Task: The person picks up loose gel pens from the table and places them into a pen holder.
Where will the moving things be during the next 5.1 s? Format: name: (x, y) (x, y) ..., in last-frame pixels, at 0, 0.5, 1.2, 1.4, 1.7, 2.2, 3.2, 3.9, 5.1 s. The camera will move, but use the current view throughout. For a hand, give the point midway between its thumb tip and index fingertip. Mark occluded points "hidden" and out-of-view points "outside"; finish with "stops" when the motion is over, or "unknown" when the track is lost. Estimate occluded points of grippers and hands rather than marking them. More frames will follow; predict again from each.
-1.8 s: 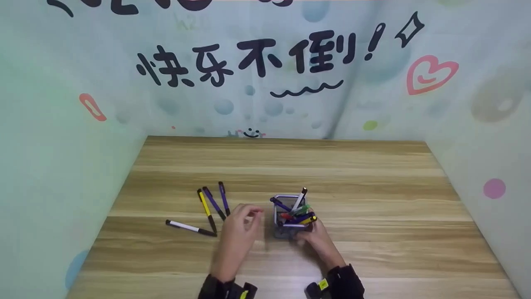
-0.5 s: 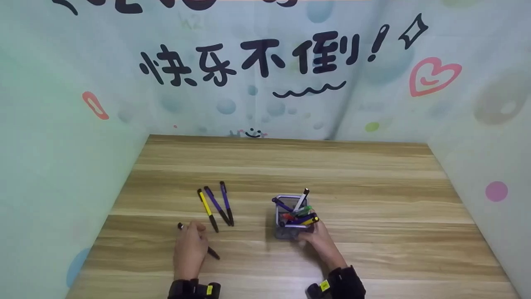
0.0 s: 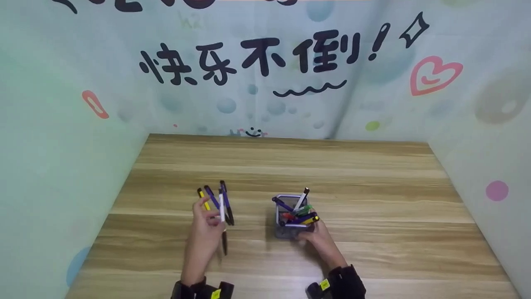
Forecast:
white gel pen with black grip: (223, 220) (287, 213) (300, 225) stops
purple gel pen: (227, 203) (227, 203) (227, 203) (227, 203) (227, 203) (227, 203) (227, 203) (244, 213) (271, 210)
left hand: (216, 204) (288, 205) (302, 217) (297, 212) (296, 212) (292, 216) (231, 206) (241, 224) (278, 206)

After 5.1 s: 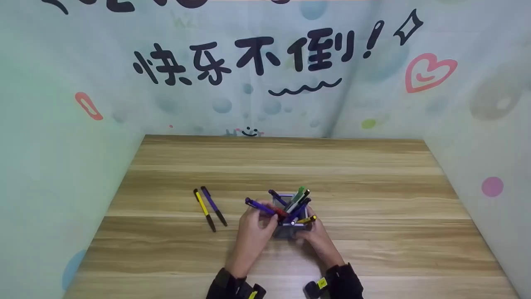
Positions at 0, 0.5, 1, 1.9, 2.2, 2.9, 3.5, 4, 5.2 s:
yellow gel pen with black grip: (204, 210) (204, 210) (204, 210) (204, 210) (204, 210) (205, 218) (238, 196) (267, 204) (281, 211)
left hand: (274, 206) (274, 203) (269, 200) (254, 198) (220, 201) (206, 216) (244, 194) (264, 192) (261, 199)

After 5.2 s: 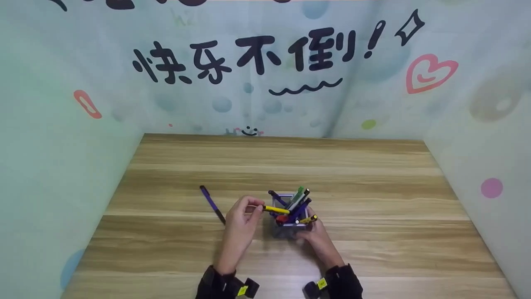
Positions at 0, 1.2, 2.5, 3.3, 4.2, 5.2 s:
purple gel pen: (213, 205) (213, 205) (224, 213) (253, 201) (281, 213) (291, 219)
left hand: (261, 199) (271, 197) (225, 214) (252, 196) (286, 206) (292, 212)

